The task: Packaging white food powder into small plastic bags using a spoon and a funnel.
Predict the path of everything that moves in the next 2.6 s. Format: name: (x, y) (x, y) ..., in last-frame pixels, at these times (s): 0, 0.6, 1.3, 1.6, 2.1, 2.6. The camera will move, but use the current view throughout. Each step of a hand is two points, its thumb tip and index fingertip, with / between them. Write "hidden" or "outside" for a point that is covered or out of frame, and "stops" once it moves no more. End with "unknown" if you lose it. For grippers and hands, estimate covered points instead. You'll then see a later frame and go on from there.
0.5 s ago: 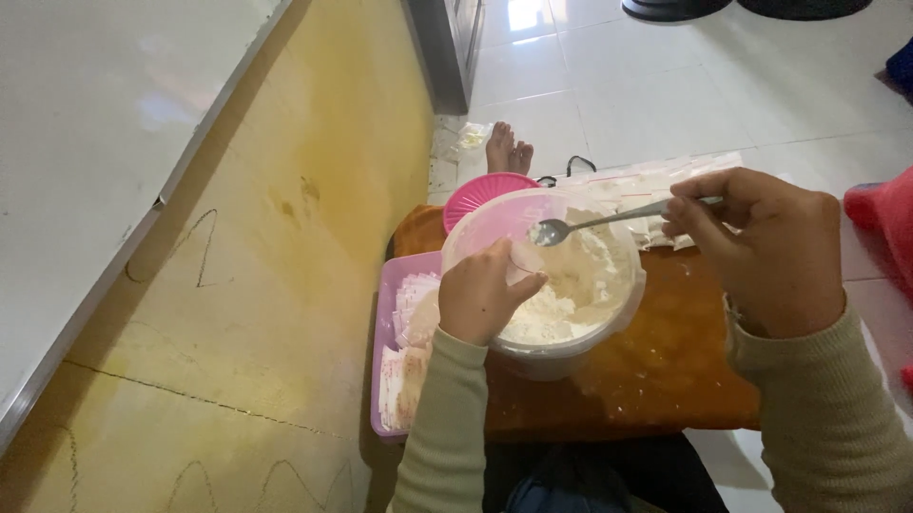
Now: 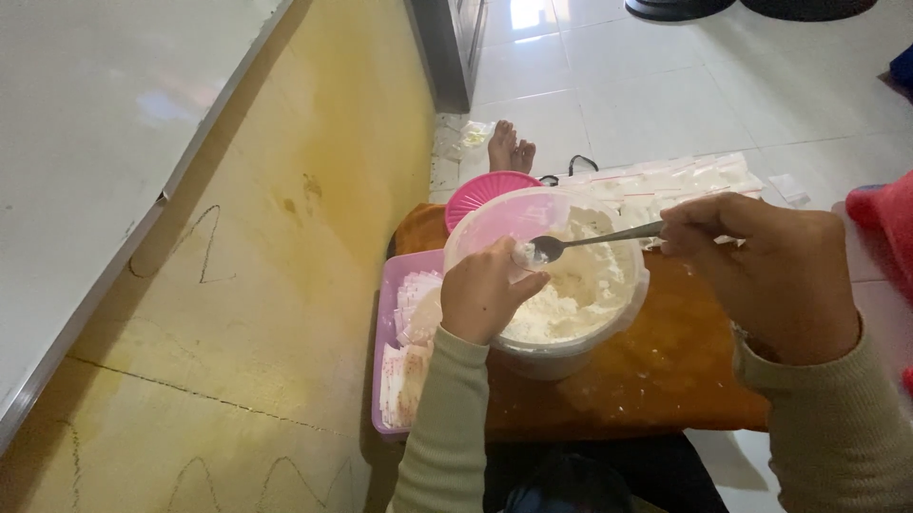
metal spoon: (602, 238) (582, 253) (566, 240) (548, 242) stops
small clear plastic bag: (524, 258) (521, 263) (502, 244) stops
left hand: (541, 276)/(514, 265) (542, 277)/(512, 270) (527, 252)/(500, 253) (537, 260)/(497, 254) (534, 256)/(503, 256) (537, 257)/(503, 259)
right hand: (672, 233)/(682, 220) (645, 263)/(652, 258) (592, 224)/(590, 214) (567, 221)/(568, 214) (569, 225)/(571, 221) (568, 225)/(571, 222)

